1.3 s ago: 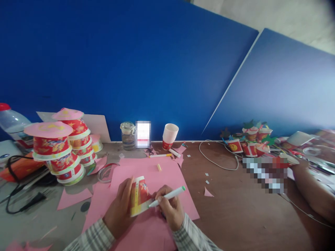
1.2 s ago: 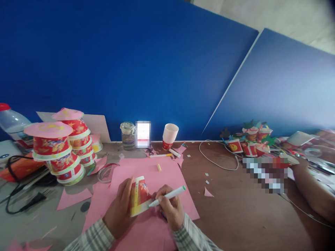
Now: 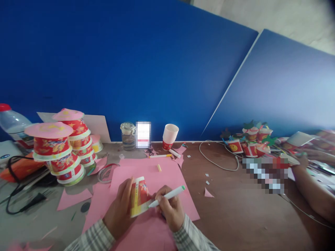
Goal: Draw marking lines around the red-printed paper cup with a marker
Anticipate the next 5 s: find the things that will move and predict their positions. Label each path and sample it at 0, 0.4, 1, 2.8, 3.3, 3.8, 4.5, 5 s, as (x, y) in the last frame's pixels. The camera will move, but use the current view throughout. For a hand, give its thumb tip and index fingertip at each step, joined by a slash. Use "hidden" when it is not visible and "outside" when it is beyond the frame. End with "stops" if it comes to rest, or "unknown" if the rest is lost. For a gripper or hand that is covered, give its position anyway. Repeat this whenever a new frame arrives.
white marker with green end: (167, 197) (172, 190) (171, 197) (171, 195) (171, 196) (171, 197) (170, 199) (169, 200)
right hand: (158, 196)/(158, 200) (167, 187)/(160, 188) (162, 194)/(158, 199) (163, 192)/(160, 199) (162, 192)/(160, 199) (161, 194)/(159, 199) (162, 195)/(158, 200) (160, 198)/(157, 203)

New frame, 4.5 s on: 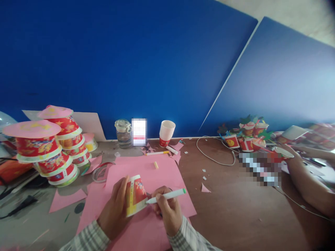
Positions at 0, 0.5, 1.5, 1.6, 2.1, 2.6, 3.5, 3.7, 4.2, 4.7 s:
white marker with green end: (166, 197) (165, 198) (167, 192) (167, 192) (166, 193) (168, 189) (157, 205) (157, 208) (149, 220) (167, 201)
left hand: (142, 206)/(128, 177) (139, 203)/(128, 177) (141, 207)/(127, 177) (141, 207)/(127, 177) (140, 206)/(127, 177) (141, 207)/(127, 177) (140, 212)/(124, 177) (140, 226)/(125, 178) (143, 220)/(127, 181) (143, 210)/(127, 178)
right hand: (158, 193)/(154, 199) (155, 196)/(152, 202) (159, 189)/(156, 196) (159, 189)/(156, 196) (157, 191)/(155, 197) (163, 184)/(157, 190) (150, 200)/(147, 188) (153, 200)/(147, 190) (143, 212)/(136, 199) (157, 197)/(153, 184)

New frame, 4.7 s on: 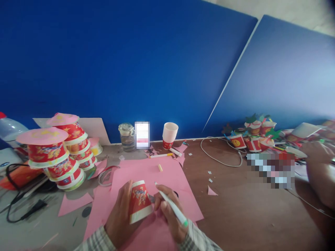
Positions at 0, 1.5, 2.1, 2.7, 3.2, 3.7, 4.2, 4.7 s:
left hand: (149, 214)/(132, 182) (149, 218)/(136, 183) (149, 222)/(136, 183) stops
right hand: (162, 201)/(158, 188) (166, 194)/(158, 198) (162, 207)/(155, 208) (159, 208)/(153, 211) (160, 208)/(153, 212) stops

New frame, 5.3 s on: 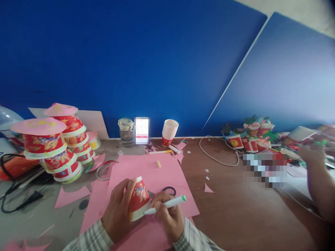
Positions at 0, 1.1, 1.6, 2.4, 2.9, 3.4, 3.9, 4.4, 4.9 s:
right hand: (156, 202)/(152, 209) (158, 199)/(154, 206) (159, 198)/(154, 205) (159, 198)/(153, 204) (158, 198)/(153, 205) (159, 197)/(155, 204) stops

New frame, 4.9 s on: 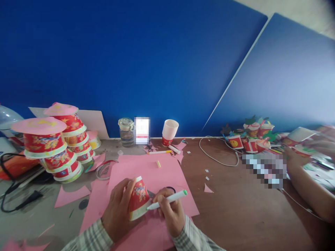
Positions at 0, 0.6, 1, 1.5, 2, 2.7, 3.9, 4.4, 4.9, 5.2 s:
right hand: (159, 196)/(155, 204) (160, 195)/(155, 203) (162, 195)/(156, 203) (159, 198)/(154, 205) (160, 197)/(154, 204) (158, 199)/(153, 206) (161, 192)/(157, 202) (161, 193)/(156, 201) (161, 192)/(156, 202) (164, 188)/(159, 199)

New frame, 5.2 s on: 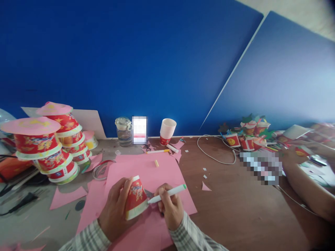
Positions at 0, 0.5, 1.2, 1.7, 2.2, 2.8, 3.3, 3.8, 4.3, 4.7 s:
white marker with green end: (167, 195) (167, 193) (163, 200) (156, 205) (155, 208) (156, 211) (164, 190) (161, 193) stops
right hand: (162, 187)/(156, 198) (162, 187)/(157, 197) (155, 201)/(150, 188) (150, 204)/(144, 189) (153, 203)/(146, 191) (150, 205)/(146, 193) (159, 194)/(151, 196) (156, 196)/(148, 199) stops

